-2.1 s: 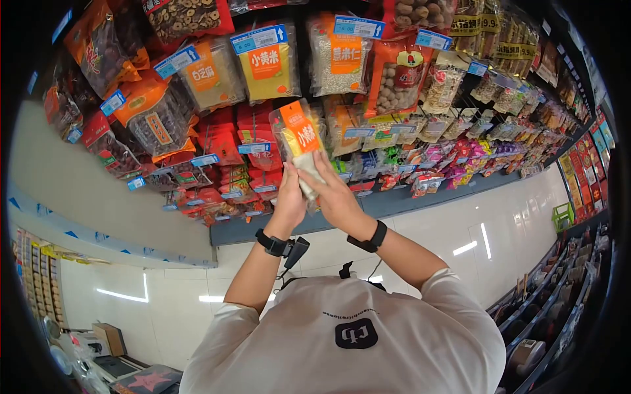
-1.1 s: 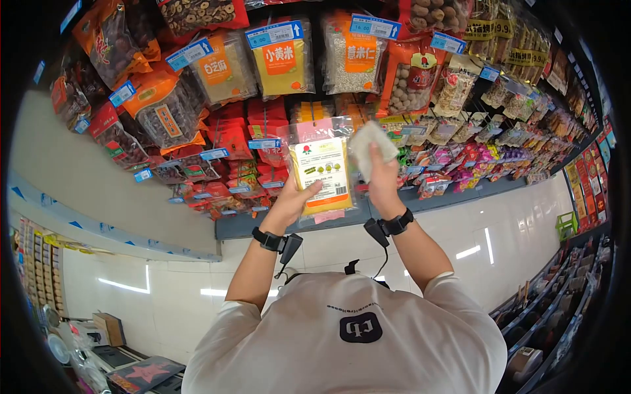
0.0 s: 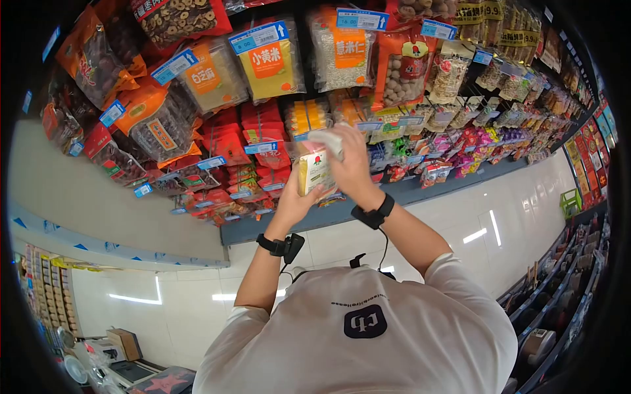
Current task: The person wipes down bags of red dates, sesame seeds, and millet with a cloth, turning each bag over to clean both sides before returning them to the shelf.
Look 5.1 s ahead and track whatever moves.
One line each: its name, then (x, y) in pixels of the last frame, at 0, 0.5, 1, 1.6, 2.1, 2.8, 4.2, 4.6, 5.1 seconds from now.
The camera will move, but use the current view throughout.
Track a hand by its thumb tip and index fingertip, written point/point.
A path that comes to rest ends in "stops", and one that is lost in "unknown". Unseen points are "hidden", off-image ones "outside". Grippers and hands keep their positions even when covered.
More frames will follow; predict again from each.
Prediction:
bag of yellow millet: (314, 170) (316, 161) (320, 158) (301, 160) (295, 156) (284, 155) (315, 158) (324, 136) (332, 153)
white cloth: (328, 144) (329, 151) (298, 177) (320, 158) (322, 163) (322, 180) (354, 155) (358, 156) (295, 184)
left hand: (321, 186)/(307, 159) (322, 184)/(307, 157) (323, 188)/(308, 158) (314, 180)/(299, 157) (300, 170)/(291, 152) (283, 160)/(282, 150) (309, 166)/(303, 147) (307, 169)/(304, 151) (311, 175)/(310, 161)
right hand: (331, 149)/(328, 132) (336, 165)/(326, 140) (312, 186)/(291, 168) (334, 175)/(316, 151) (337, 180)/(317, 159) (332, 192)/(313, 176) (335, 164)/(333, 143) (337, 154)/(337, 137) (303, 185)/(296, 161)

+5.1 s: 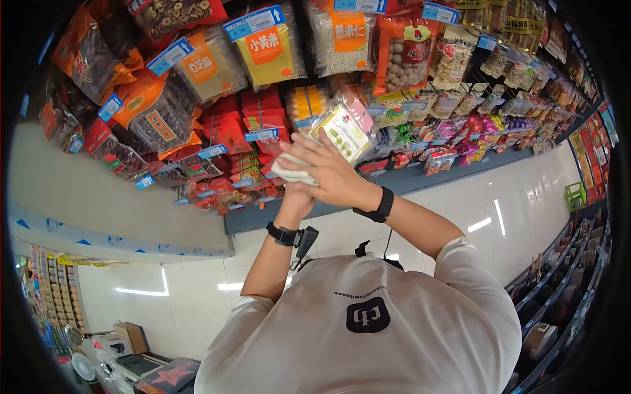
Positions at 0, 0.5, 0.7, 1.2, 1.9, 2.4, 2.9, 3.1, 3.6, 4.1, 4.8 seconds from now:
bag of yellow millet: (333, 138) (317, 156) (317, 148) (283, 145) (281, 129) (268, 89) (275, 74) (271, 70) (267, 61) stops
white cloth: (295, 169) (333, 118) (298, 158) (326, 115) (317, 131) (304, 81) (310, 60) (309, 58) (302, 48) (300, 46) (346, 112)
blue price tag holder: (254, 23) (254, 23) (254, 23) (254, 23) (254, 23) (254, 23) (255, 24) (255, 14) (251, 10) (257, 23) (256, 27)
left hand: (312, 161)/(311, 146) (316, 171)/(312, 155) (307, 172)/(303, 156) (278, 172)/(273, 152) (247, 161)/(242, 134) (254, 100)/(250, 85) (235, 41)/(238, 16) (235, 26)/(237, 10) (233, 20)/(228, 14) (247, 39)/(239, 25) (253, 36)/(252, 13)
right hand: (303, 170)/(295, 147) (326, 131)/(323, 109) (307, 160)/(294, 140) (323, 118)/(320, 106) (293, 126)/(299, 113) (279, 91)/(286, 68) (284, 71)/(291, 52) (281, 69)/(289, 50) (276, 58)/(281, 42) (274, 53)/(281, 39) (336, 115)/(341, 103)

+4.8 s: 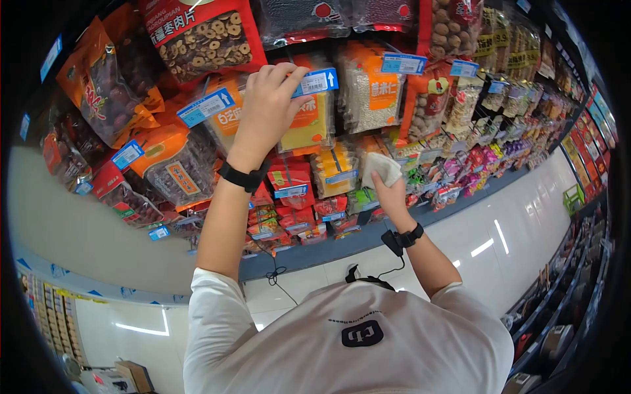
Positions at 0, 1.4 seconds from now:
white cloth: (381, 170) (393, 164)
left hand: (307, 96)/(308, 70) (325, 88)/(322, 62)
right hand: (372, 173)/(375, 161) (388, 169)/(384, 158)

